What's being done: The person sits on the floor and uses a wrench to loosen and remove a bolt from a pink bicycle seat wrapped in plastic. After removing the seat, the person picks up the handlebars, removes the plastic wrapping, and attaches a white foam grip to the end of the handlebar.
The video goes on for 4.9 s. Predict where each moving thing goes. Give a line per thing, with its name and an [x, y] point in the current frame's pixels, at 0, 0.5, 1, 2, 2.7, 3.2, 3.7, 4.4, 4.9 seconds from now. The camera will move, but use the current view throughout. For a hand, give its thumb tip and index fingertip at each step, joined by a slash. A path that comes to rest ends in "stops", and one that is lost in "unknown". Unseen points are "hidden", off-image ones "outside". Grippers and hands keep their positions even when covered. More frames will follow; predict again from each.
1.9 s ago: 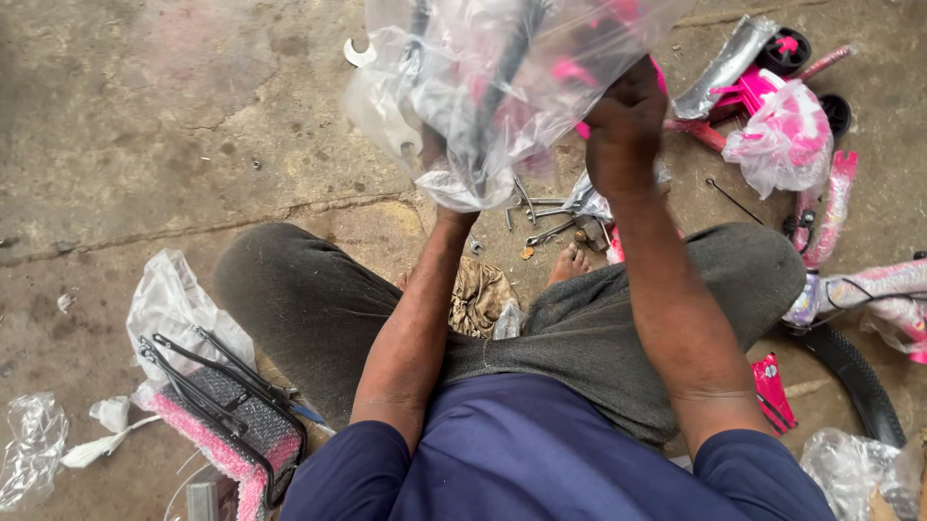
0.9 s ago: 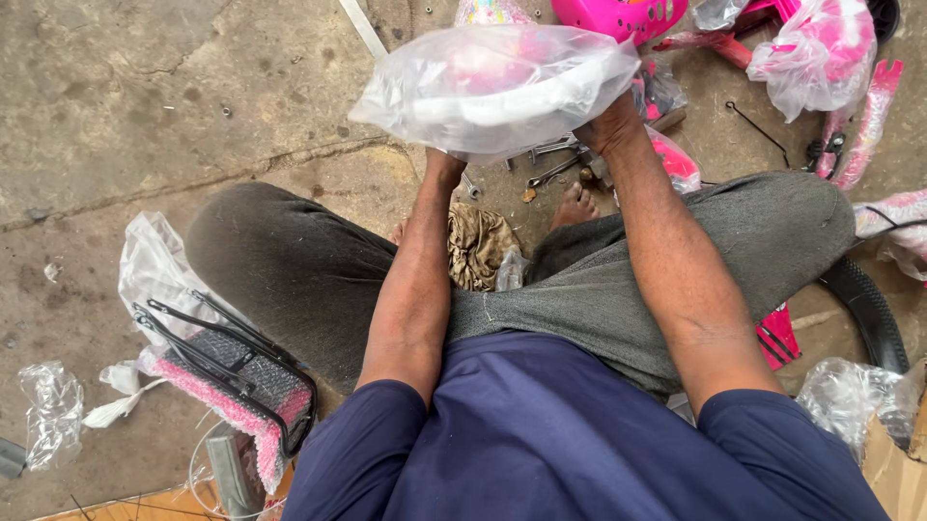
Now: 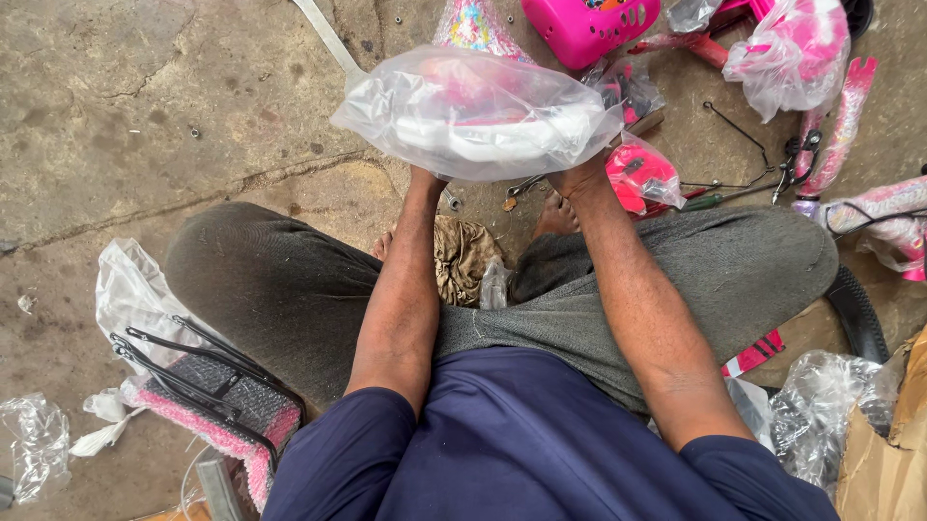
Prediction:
pink bicycle seat with backrest in plastic wrap: [478, 98] [476, 98] [473, 98] [474, 99] [500, 89] [483, 83] [354, 73] [329, 23] [353, 21]
small steel combination wrench: [450, 197] [450, 197] [450, 197] [450, 197] [450, 197] [450, 197] [450, 197] [459, 197] [518, 107]
left hand: [443, 112]/[449, 111] [447, 110]/[438, 103] [429, 108]/[435, 104] [443, 114]/[442, 111] [461, 128]/[445, 113] [480, 162]/[443, 102] [395, 74]/[387, 73] [385, 66]/[385, 81] [398, 63]/[399, 66]

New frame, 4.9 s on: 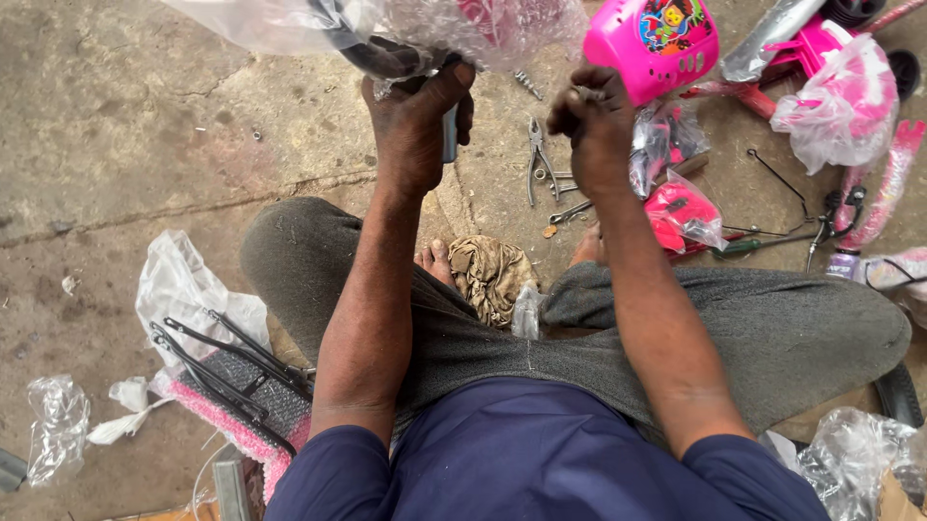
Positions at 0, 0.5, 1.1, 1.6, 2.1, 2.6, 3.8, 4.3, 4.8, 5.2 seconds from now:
pink bicycle seat with backrest in plastic wrap: [427, 29] [454, 25] [471, 22] [479, 26] [463, 19] [459, 18] [468, 19] [461, 36] [458, 33] [462, 40]
small steel combination wrench: [587, 95] [597, 99] [581, 78] [570, 92] [540, 112] [645, 78] [555, 114] [577, 104] [555, 134] [609, 118]
left hand: [463, 68]/[462, 73] [487, 67]/[480, 81] [499, 69]/[487, 83] [510, 81]/[491, 108] [495, 65]/[482, 78] [499, 61]/[482, 75] [495, 72]/[485, 79] [491, 82]/[487, 96] [502, 95]/[491, 105] [494, 86]/[484, 96]
right hand: [571, 95]/[576, 77] [597, 134]/[602, 88] [582, 83]/[582, 76] [573, 91]/[572, 87] [482, 199]/[480, 173] [575, 103]/[594, 85] [502, 147]/[492, 157] [555, 110]/[544, 111] [522, 141]/[503, 157] [557, 129]/[552, 125]

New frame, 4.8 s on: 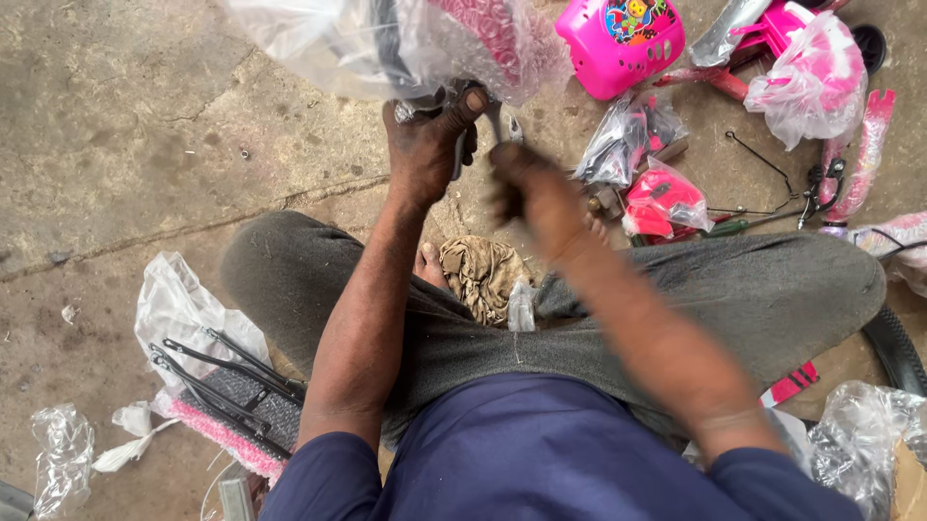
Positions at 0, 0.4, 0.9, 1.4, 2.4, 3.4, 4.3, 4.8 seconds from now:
pink bicycle seat with backrest in plastic wrap: [435, 43] [438, 50] [467, 54] [460, 49] [459, 43] [436, 43] [408, 53] [493, 49]
small steel combination wrench: [498, 133] [531, 125] [485, 150] [543, 104] [500, 139] [502, 162] hidden hidden
left hand: [481, 100]/[473, 111] [471, 91]/[466, 102] [490, 96]/[478, 111] [494, 101]/[483, 116] [503, 94]/[486, 113] [485, 92]/[473, 104] [462, 88]/[462, 95] [559, 57]/[551, 91]
right hand: [505, 143]/[489, 160] [540, 129]/[535, 125] [493, 169]/[472, 179] [555, 97]/[557, 98] [503, 153]/[485, 162] [503, 188]/[484, 188] [547, 170]/[537, 176] [823, 348]/[825, 333]

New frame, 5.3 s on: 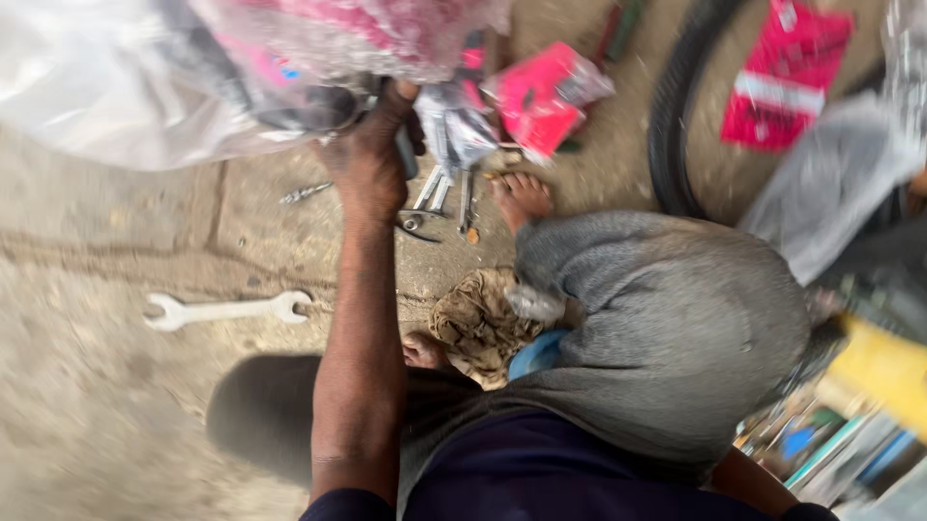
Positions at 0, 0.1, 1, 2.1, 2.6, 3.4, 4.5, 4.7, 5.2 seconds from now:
pink bicycle seat with backrest in plastic wrap: [290, 58] [322, 50] [790, 179] outside outside [663, 520] [699, 509] [697, 508] [689, 505]
left hand: [406, 76]/[394, 92] [432, 68]/[417, 84] [726, 243]/[722, 262] outside outside outside outside [689, 520]/[674, 515] [759, 495]/[735, 477]
right hand: [716, 266]/[715, 251] [706, 281]/[705, 267] [597, 444]/[601, 434] outside outside outside outside outside outside

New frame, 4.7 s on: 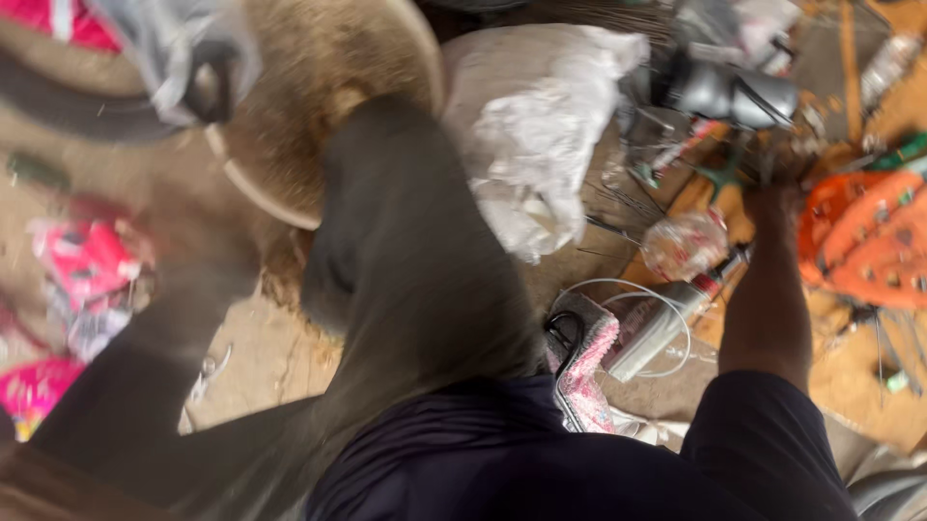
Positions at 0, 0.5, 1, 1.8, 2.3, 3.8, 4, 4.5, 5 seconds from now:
pink bicycle seat with backrest in plastic wrap: [56, 271] outside outside outside outside outside outside outside outside
long steel wrench: hidden hidden hidden [60, 240] [35, 405] [96, 504] [147, 361] [78, 472] [81, 511]
green three-way socket wrench: [724, 174] [549, 202] [199, 257] outside stops
left hand: [283, 157]/[307, 163] outside/[21, 185] outside outside outside [1, 412]/[37, 398] [13, 404]/[50, 404] outside [55, 375]/[54, 377]
right hand: [741, 166]/[772, 154] [736, 175]/[762, 171] [423, 169]/[430, 144] [166, 298]/[115, 263] [42, 414]/[72, 393] [78, 482]/[77, 491] [93, 376]/[102, 357] [60, 465]/[78, 472] [53, 495]/[44, 503]

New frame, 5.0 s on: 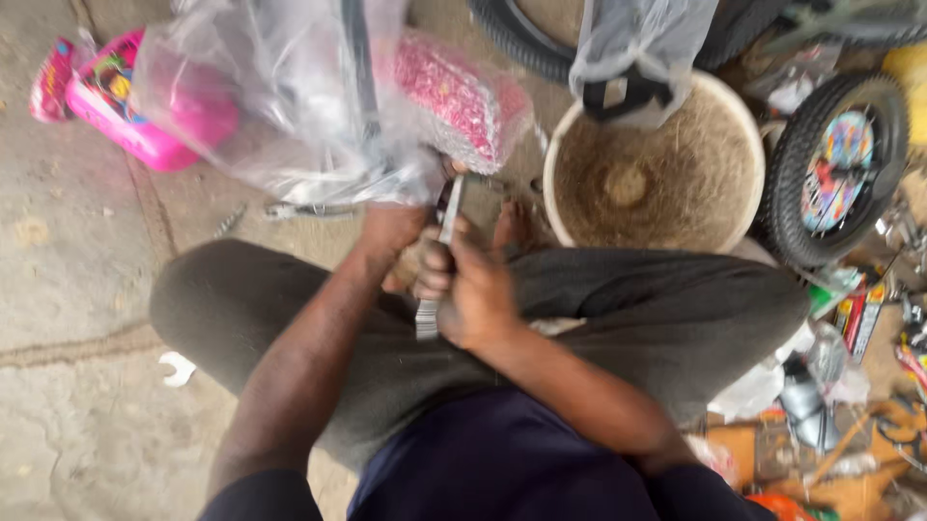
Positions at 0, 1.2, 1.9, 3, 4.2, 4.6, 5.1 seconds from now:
pink bicycle seat with backrest in plastic wrap: [362, 104] [374, 95] [401, 108] [348, 101] [175, 196] [179, 261] [195, 247]
long steel wrench: [443, 246] [539, 147] [565, 153] [421, 260] [343, 137] [310, 161] [323, 178]
left hand: [439, 170]/[436, 170] [459, 156]/[453, 165] [462, 192]/[463, 188] [424, 171]/[427, 157] [306, 183]/[315, 194] [294, 219]/[298, 213] [307, 217]/[315, 218]
right hand: [452, 224]/[434, 223] [528, 151]/[532, 148] [550, 166]/[551, 168] [451, 221]/[422, 240] [342, 148]/[333, 155] [313, 161]/[326, 174] [320, 167]/[339, 193]

